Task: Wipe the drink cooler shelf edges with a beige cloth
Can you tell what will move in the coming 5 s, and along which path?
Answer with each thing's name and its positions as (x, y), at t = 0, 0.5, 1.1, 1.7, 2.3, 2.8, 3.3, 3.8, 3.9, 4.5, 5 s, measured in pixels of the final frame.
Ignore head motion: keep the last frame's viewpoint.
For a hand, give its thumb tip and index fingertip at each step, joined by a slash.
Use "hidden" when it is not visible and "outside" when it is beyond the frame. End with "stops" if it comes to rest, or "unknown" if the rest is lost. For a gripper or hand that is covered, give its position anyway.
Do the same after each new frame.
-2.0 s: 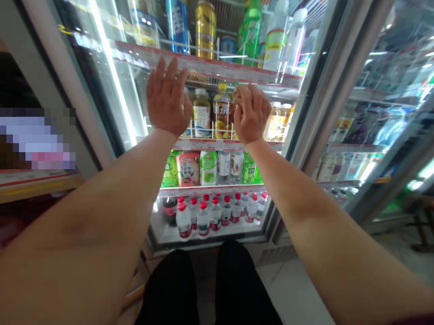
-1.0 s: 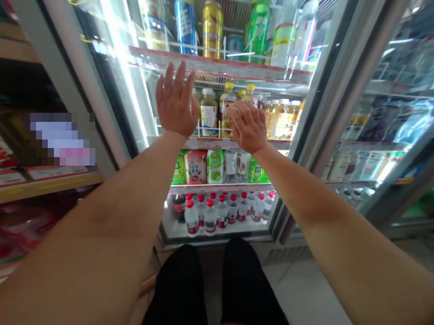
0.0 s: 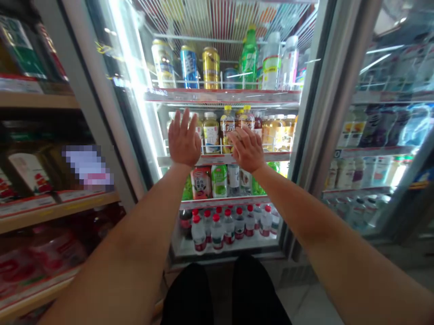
beige patterned cloth: (233, 138) (228, 137) (224, 123) (231, 140) (242, 123) (254, 119) (265, 108) (266, 109) (266, 119) (273, 117) (280, 109)
right hand: (234, 148)/(228, 134) (233, 140)/(224, 131) (226, 132)/(217, 122) (234, 143)/(224, 133) (246, 131)/(237, 120) (255, 130)/(248, 116) (268, 117)/(264, 103) (270, 118)/(267, 103) (270, 123)/(268, 109) (276, 122)/(274, 109) (281, 118)/(284, 102)

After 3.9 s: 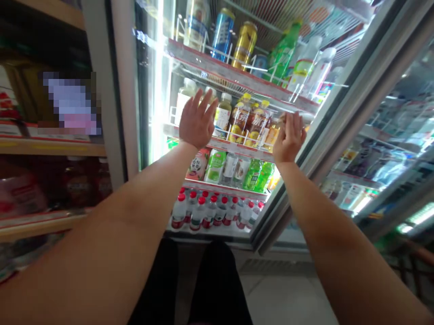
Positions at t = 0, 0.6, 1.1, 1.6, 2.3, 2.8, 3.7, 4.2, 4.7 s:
beige patterned cloth: (284, 120) (290, 121) (299, 116) (299, 118) (285, 122) (265, 115) (229, 131) (230, 125) (242, 114)
right hand: (287, 125)/(288, 111) (292, 126)/(294, 113) (298, 124)/(304, 110) (299, 126)/(302, 112) (283, 129)/(288, 114) (264, 127)/(262, 112) (235, 133)/(227, 119) (234, 131)/(225, 117) (243, 127)/(236, 111)

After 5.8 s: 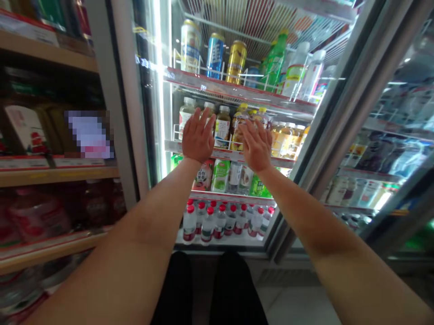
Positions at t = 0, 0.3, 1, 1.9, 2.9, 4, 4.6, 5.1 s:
beige patterned cloth: (243, 130) (238, 141) (235, 140) (236, 140) (239, 129) (259, 135) (264, 144) (276, 139)
right hand: (245, 140)/(237, 126) (242, 146)/(234, 133) (242, 144)/(235, 131) (241, 146)/(231, 135) (240, 139)/(232, 126) (259, 144)/(253, 131) (266, 147)/(260, 137) (276, 144)/(270, 140)

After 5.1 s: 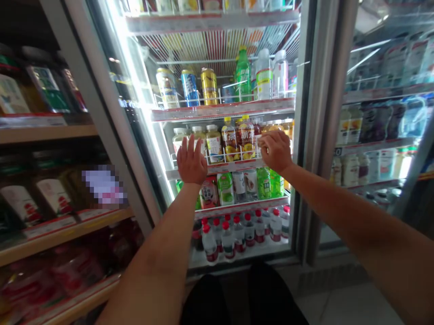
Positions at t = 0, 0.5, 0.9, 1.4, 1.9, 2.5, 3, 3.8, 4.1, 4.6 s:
beige patterned cloth: (263, 142) (244, 146) (223, 150) (206, 151) (219, 155) (211, 161) (212, 159) (200, 151) (209, 168) (219, 163)
left hand: (202, 156)/(202, 139) (202, 156)/(201, 139) (202, 156)/(202, 138) (204, 156)/(197, 138) (207, 158)/(209, 151) (211, 164)/(212, 150) (212, 162)/(208, 148) (199, 157)/(204, 142) (205, 170)/(214, 161) (218, 170)/(227, 159)
right hand: (265, 146)/(259, 144) (246, 151)/(237, 145) (226, 155)/(217, 150) (209, 152)/(200, 148) (235, 159)/(226, 149) (212, 160)/(210, 159) (244, 154)/(240, 137) (248, 155)/(242, 140) (248, 152)/(244, 137) (246, 154)/(248, 137)

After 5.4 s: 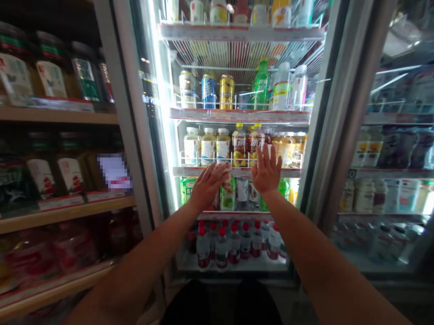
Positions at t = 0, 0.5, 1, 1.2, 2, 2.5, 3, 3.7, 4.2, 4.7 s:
beige patterned cloth: (222, 174) (224, 162) (226, 159) (230, 171) (229, 162) (238, 173) (241, 174) (235, 161) (233, 173) (226, 170)
left hand: (217, 177)/(229, 169) (219, 170)/(233, 163) (222, 166)/(233, 158) (226, 175)/(235, 169) (227, 175)/(232, 172) (232, 180)/(239, 178) (232, 181)/(247, 174) (226, 172)/(239, 162) (225, 177)/(239, 168) (217, 176)/(231, 168)

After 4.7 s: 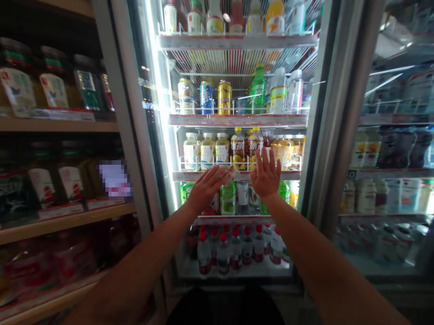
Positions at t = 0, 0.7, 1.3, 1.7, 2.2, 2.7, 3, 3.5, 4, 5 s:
beige patterned cloth: (226, 175) (217, 171) (214, 162) (217, 164) (220, 161) (219, 163) (223, 168) (220, 160) (215, 158) (218, 154)
left hand: (217, 181)/(231, 172) (206, 178)/(217, 165) (203, 172)/(213, 157) (206, 173)/(217, 159) (208, 171)/(220, 157) (210, 174)/(218, 159) (212, 177)/(224, 164) (210, 171)/(218, 156) (206, 169)/(214, 153) (209, 166)/(216, 150)

